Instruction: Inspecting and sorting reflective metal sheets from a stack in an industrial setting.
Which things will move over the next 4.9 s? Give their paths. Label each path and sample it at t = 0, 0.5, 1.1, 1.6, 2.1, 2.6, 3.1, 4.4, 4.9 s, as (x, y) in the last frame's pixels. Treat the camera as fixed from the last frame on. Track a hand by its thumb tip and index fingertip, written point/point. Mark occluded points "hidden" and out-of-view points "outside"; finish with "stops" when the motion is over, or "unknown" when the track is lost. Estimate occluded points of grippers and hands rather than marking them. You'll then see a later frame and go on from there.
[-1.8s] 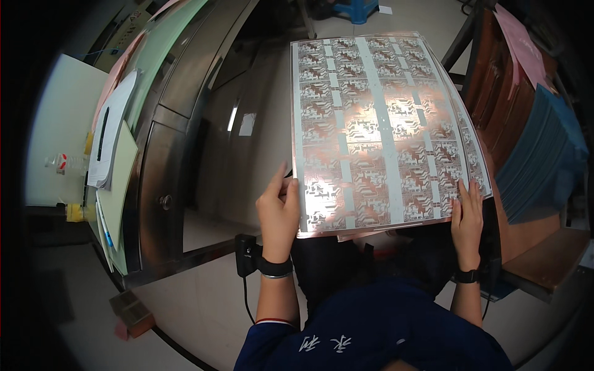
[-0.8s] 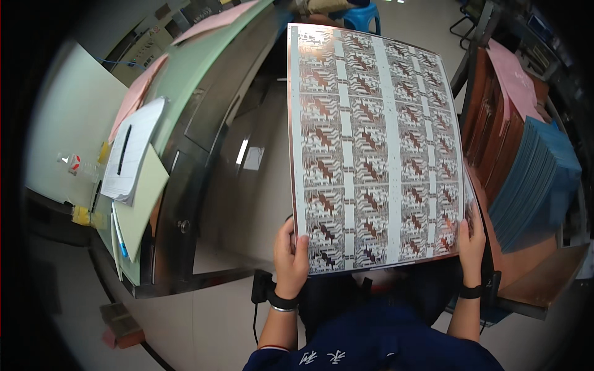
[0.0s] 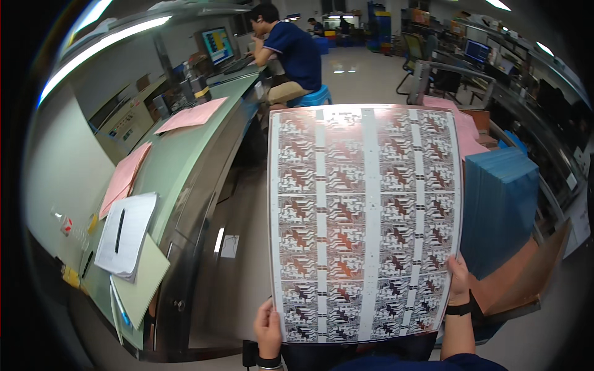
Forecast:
copper circuit sheet with pale blue pattern: (369, 223) (343, 220) (362, 228) (346, 219) (382, 179) (564, 225) (538, 215) hidden hidden
left hand: (274, 310)/(272, 297) (284, 313)/(276, 290) (261, 311)/(253, 293) (271, 294)/(283, 283) (338, 313)/(335, 289) (264, 298)/(266, 286) (268, 301)/(272, 293) (279, 298)/(276, 291) (292, 313)/(288, 296)
right hand: (450, 254)/(443, 241) (415, 273)/(410, 254) (463, 249)/(466, 225) (406, 273)/(398, 256) (417, 277)/(412, 263) (567, 280)/(557, 288) (524, 244)/(537, 242) (419, 288)/(417, 271) (436, 267)/(432, 257)

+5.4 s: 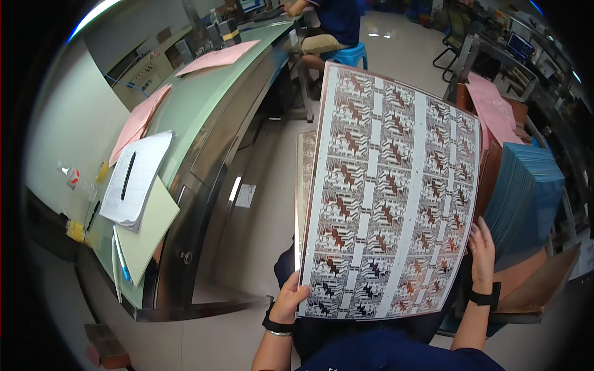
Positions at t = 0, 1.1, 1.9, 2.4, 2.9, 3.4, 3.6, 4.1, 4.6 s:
copper circuit sheet with pale blue pattern: (408, 195) (380, 184) (371, 208) (385, 200) (381, 145) (567, 218) (580, 257) (532, 223) (541, 211)
left hand: (309, 287)/(311, 266) (305, 267)/(298, 244) (262, 269)/(260, 251) (242, 252)/(257, 240) (310, 253)/(315, 231) (289, 259)/(295, 244) (277, 252)/(281, 238) (276, 253)/(280, 242) (291, 258)/(288, 248)
right hand: (480, 229)/(481, 217) (447, 247)/(446, 224) (477, 254)/(483, 229) (480, 250)/(486, 220) (356, 279)/(352, 262) (556, 298)/(561, 285) (560, 305)/(553, 299) (516, 253)/(529, 253) (506, 250)/(517, 245)

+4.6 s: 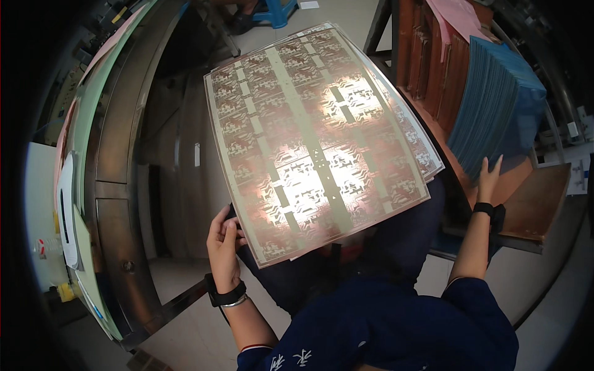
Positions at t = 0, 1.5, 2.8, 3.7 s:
copper circuit sheet with pale green pattern: (308, 134) (330, 124) (307, 141) (312, 115)
left hand: (232, 220)/(228, 207) (174, 251)/(186, 209) (202, 228)/(198, 207) (197, 239)/(189, 218)
right hand: (487, 158)/(500, 153) (444, 143)/(430, 126) (465, 159)/(462, 131) (458, 171)/(456, 142)

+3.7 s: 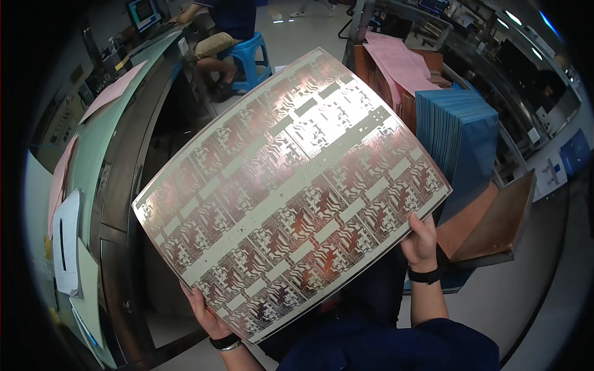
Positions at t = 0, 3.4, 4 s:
copper circuit sheet with pale green pattern: (288, 185) (496, 150) hidden
copper circuit sheet with pale blue pattern: (191, 165) (191, 165) (283, 208)
left hand: (193, 289)/(185, 271) (236, 283)/(232, 269) (249, 269)/(240, 259)
right hand: (413, 215)/(409, 191) (491, 193)/(503, 188) (420, 195)/(424, 177)

